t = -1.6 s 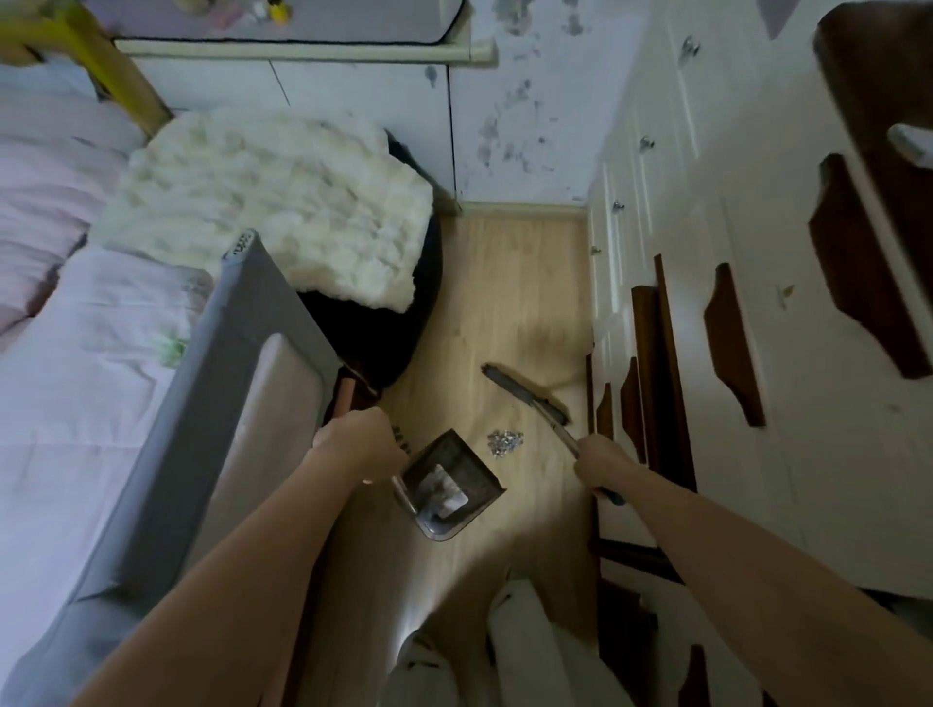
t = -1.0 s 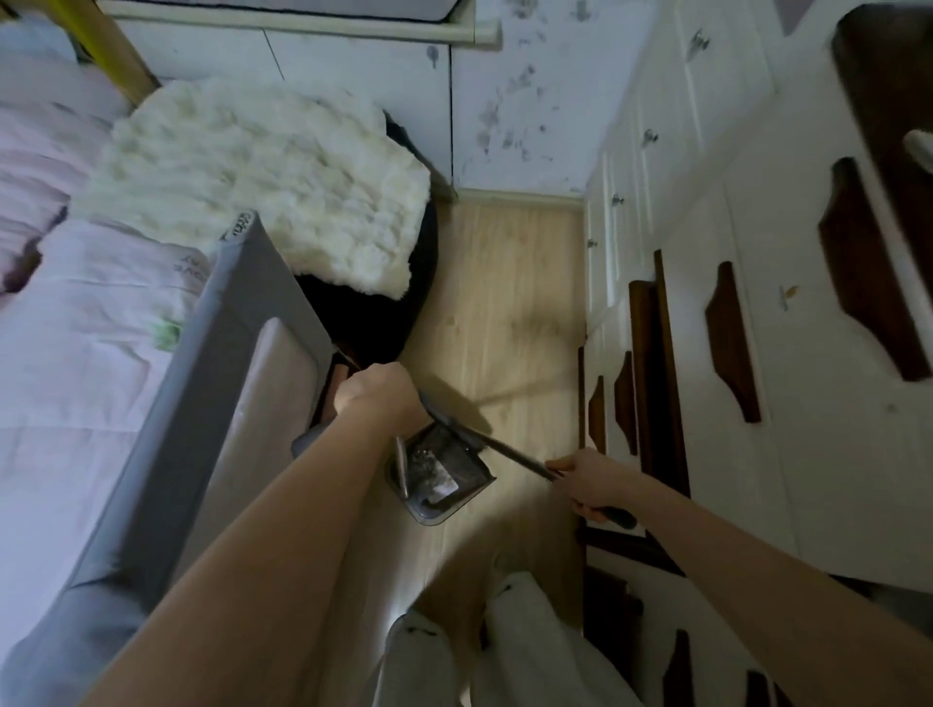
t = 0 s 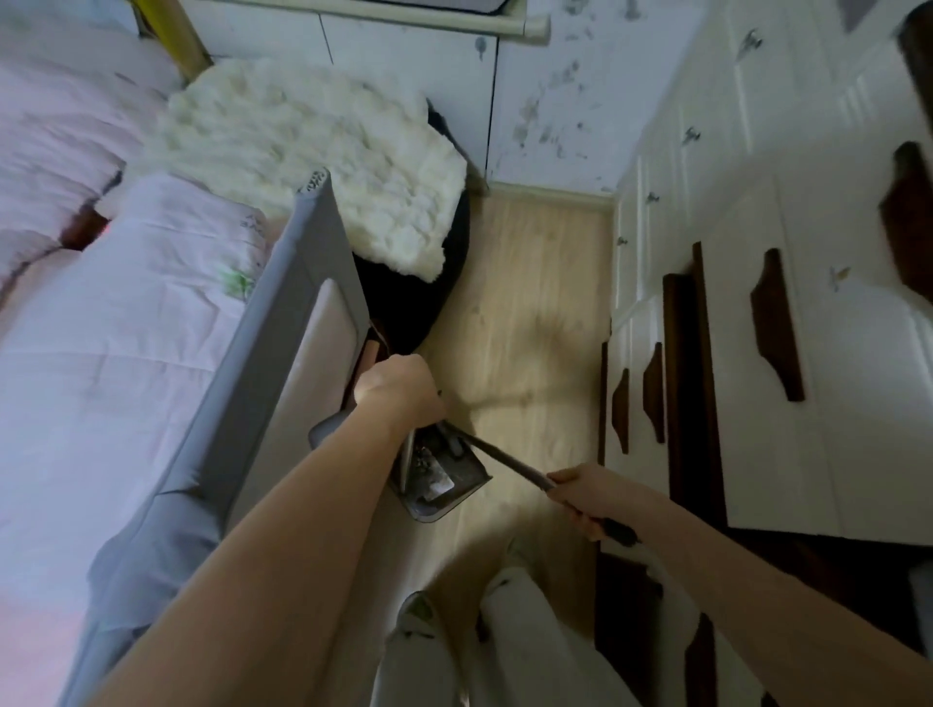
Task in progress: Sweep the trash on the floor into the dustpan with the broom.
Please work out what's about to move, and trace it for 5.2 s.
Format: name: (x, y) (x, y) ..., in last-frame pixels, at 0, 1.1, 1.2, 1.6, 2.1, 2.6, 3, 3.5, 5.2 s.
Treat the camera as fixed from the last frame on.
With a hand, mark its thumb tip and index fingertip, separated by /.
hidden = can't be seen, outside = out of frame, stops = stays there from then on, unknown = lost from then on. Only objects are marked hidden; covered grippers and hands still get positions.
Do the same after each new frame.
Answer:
long-handled dark broom: (469, 439) (452, 445) (486, 419) (593, 407) (516, 428) (484, 449) (555, 506) (572, 521) (617, 84)
long-handled translucent dustpan: (439, 475) (398, 511) (416, 493) (489, 446) (484, 456) (453, 480) (456, 475) (488, 402) (562, 50)
small pile of grey debris: (424, 468) (392, 493) (405, 475) (467, 437) (463, 439) (442, 459) (443, 453) (477, 398) hidden
left hand: (429, 399)/(418, 403) (394, 418)/(386, 413) (416, 411)/(407, 407) (491, 378)/(485, 369) (487, 387)/(477, 376) (442, 414)/(435, 398) (459, 420)/(449, 416) (466, 355)/(457, 369) (552, 50)/(547, 46)
right hand: (552, 491)/(542, 485) (528, 502)/(524, 487) (553, 489)/(548, 470) (611, 472)/(608, 471) (577, 491)/(570, 476) (548, 506)/(541, 497) (572, 575)/(568, 572) (535, 546)/(537, 541) (596, 123)/(601, 106)

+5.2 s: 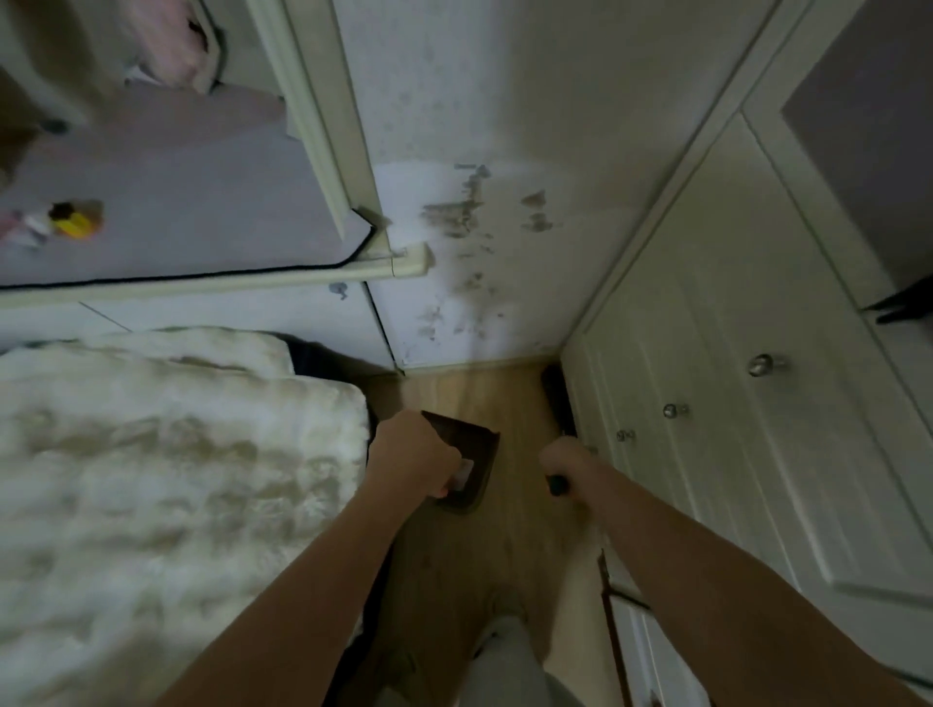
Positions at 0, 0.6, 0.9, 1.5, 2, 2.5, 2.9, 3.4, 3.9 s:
long-handled dark broom: (558, 405) (494, 399) (432, 423) (456, 492) outside outside outside outside outside
long-handled translucent dustpan: (464, 462) (456, 485) (440, 540) (440, 664) outside outside outside outside outside
small pile of grey debris: hidden hidden hidden (420, 666) outside outside outside outside outside
left hand: (446, 462)/(435, 465) (418, 491)/(410, 498) (402, 528)/(391, 539) (367, 656)/(374, 666) outside outside outside outside outside
right hand: (541, 469)/(545, 460) (501, 458)/(500, 469) (462, 480)/(464, 488) (534, 531)/(531, 526) outside outside outside outside outside

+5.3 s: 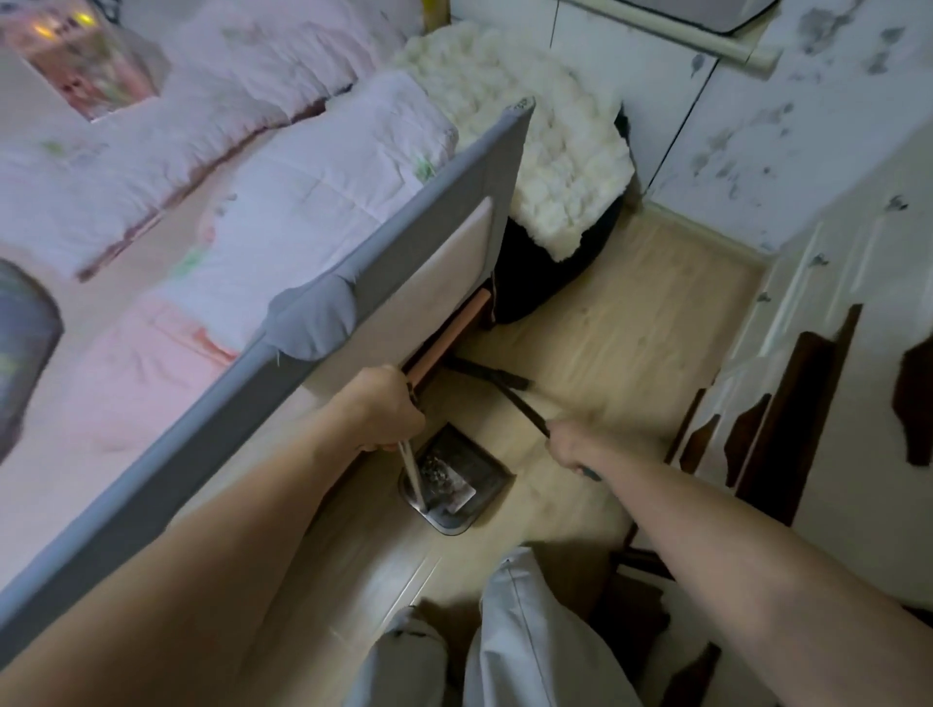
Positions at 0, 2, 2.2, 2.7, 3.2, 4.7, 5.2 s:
long-handled dark broom: (497, 382) (532, 509) (460, 507) (416, 541) (358, 540) outside outside
long-handled translucent dustpan: (452, 480) (435, 533) (424, 546) (335, 608) outside outside hidden
small pile of grey debris: (436, 472) (424, 522) (413, 533) (317, 601) hidden outside hidden
left hand: (406, 419)/(403, 427) (407, 496)/(416, 504) (391, 503)/(404, 515) (297, 550)/(326, 542) outside unknown
right hand: (561, 439)/(553, 433) (530, 615)/(528, 621) (525, 581)/(524, 571) (470, 570)/(480, 595) (420, 542)/(416, 568) outside outside

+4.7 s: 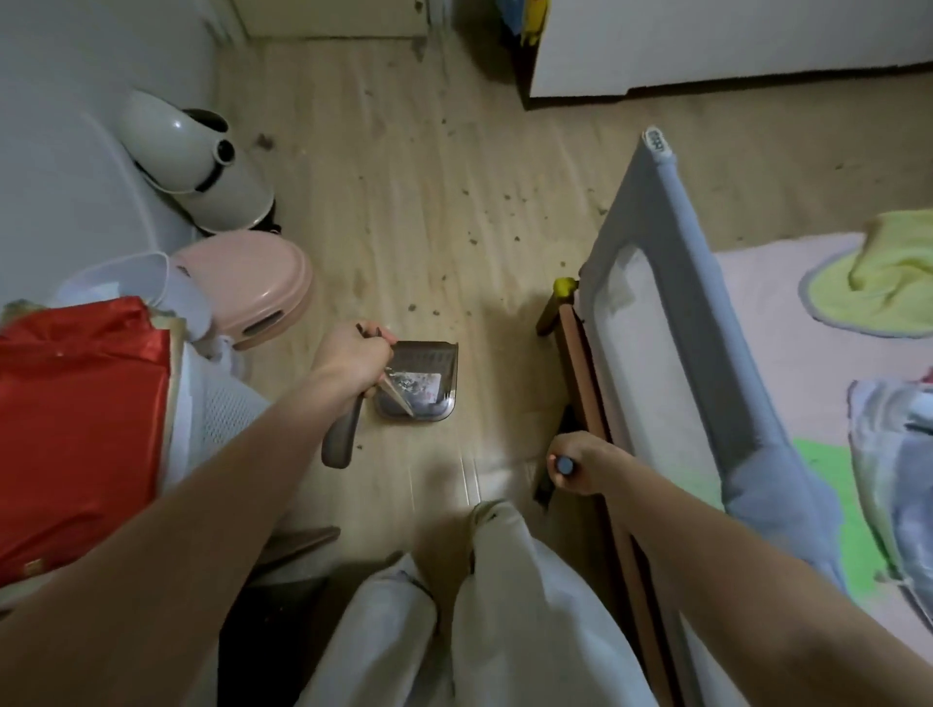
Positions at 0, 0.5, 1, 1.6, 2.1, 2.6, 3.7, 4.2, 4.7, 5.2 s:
long-handled dark broom: (551, 478) (517, 374) (465, 289) (447, 284) (413, 243) (366, 350) (298, 436) (303, 428) (373, 369) (423, 310)
long-handled translucent dustpan: (417, 382) (398, 260) (346, 199) (339, 210) (306, 204) (309, 235) (219, 324) (219, 325) (262, 261) (325, 166)
small pile of grey debris: (405, 388) (389, 262) (336, 200) (330, 210) (297, 208) (300, 243) (209, 334) (207, 336) (254, 270) (317, 173)
left hand: (376, 353)/(396, 344) (347, 239)/(362, 230) (319, 179)/(337, 173) (306, 189)/(316, 177) (264, 192)/(279, 180) (247, 285)/(250, 271) (166, 388)/(164, 366) (188, 376)/(188, 355) (228, 313)/(230, 291) (313, 225)/(313, 201)
right hand: (553, 459)/(550, 453) (495, 336)/(492, 337) (453, 327)/(449, 321) (449, 315)/(445, 314) (476, 257)/(480, 264) (467, 293)/(476, 292) (417, 383)/(405, 387) (394, 394)/(393, 393) (480, 337)/(476, 338) (511, 268)/(505, 274)

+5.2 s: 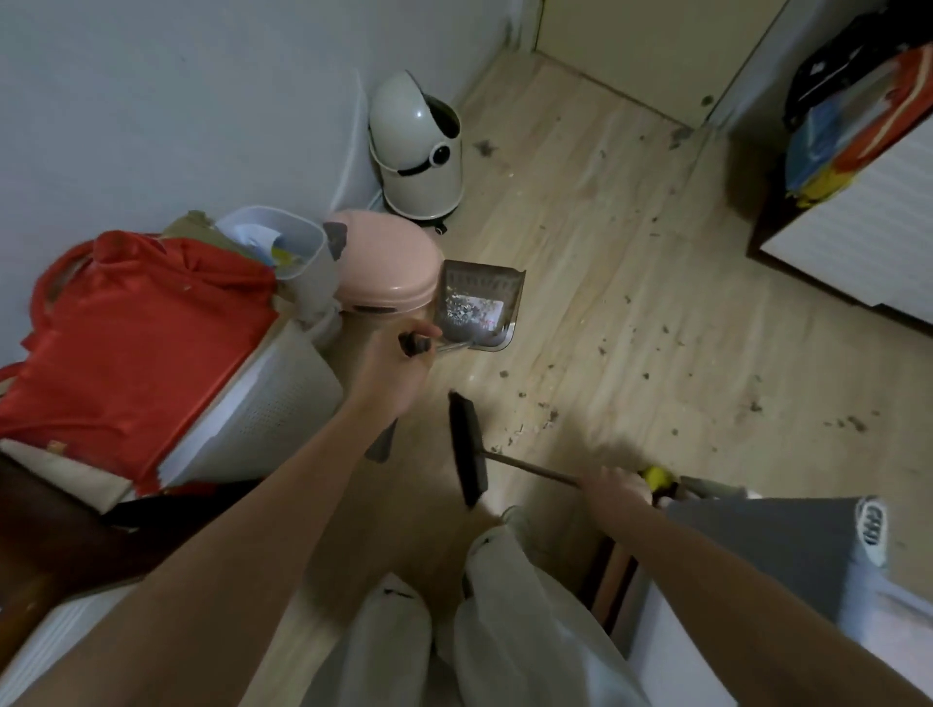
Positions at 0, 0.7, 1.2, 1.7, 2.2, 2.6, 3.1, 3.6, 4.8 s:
long-handled dark broom: (487, 455) (552, 450) (535, 404) (436, 381) (406, 367) (377, 339) (315, 333) (446, 336) (539, 309)
long-handled translucent dustpan: (477, 306) (600, 277) (609, 254) (542, 226) (494, 194) (419, 188) (374, 192) (411, 189) (628, 144)
small pile of grey debris: (465, 309) (588, 280) (596, 255) (530, 229) (482, 197) (407, 190) (362, 194) (399, 189) (616, 146)
left hand: (429, 350)/(441, 337) (539, 298)/(555, 288) (530, 290)/(551, 278) (460, 293)/(480, 273) (402, 268)/(423, 245) (335, 239)/(346, 217) (303, 229)/(315, 216) (345, 219)/(368, 206) (564, 170)/(579, 156)
right hand: (599, 488)/(591, 480) (666, 460)/(654, 444) (671, 427)/(647, 415) (509, 409)/(508, 416) (521, 386)/(510, 385) (458, 384)/(456, 383) (412, 358)/(407, 351) (522, 391)/(524, 381) (636, 347)/(622, 351)

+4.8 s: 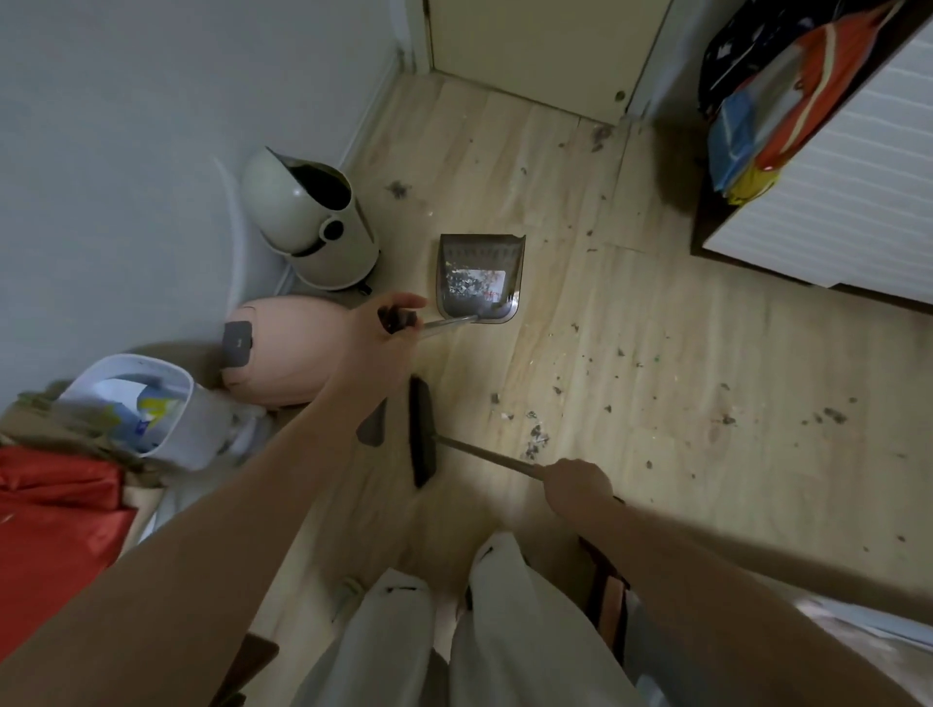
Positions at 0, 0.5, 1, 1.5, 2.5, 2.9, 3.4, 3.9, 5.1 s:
long-handled dark broom: (442, 440) (544, 382) (547, 435) (541, 435) (611, 508) (717, 448) (566, 398) (606, 362) (475, 259)
long-handled translucent dustpan: (478, 278) (541, 279) (580, 289) (644, 277) (779, 323) (765, 341) (716, 251) (592, 210) (551, 123)
small pile of grey debris: (465, 283) (529, 282) (568, 292) (630, 279) (762, 320) (749, 338) (701, 250) (579, 208) (539, 124)
loose grey dust and crumbs: (535, 439) (535, 439) (536, 435) (701, 387) stops
left hand: (407, 325)/(422, 304) (470, 311)/(484, 296) (518, 321)/(532, 306) (576, 310)/(593, 301) (697, 330)/(732, 329) (688, 334)/(712, 332) (631, 267)/(649, 263) (537, 224)/(559, 220) (494, 146)/(515, 133)
right hand: (556, 474)/(545, 471) (671, 446)/(658, 434) (680, 483)/(660, 467) (702, 498)/(683, 483) (801, 555)/(785, 543) (848, 526)/(826, 508) (710, 456)/(691, 441) (687, 421)/(685, 414) (581, 316)/(564, 299)

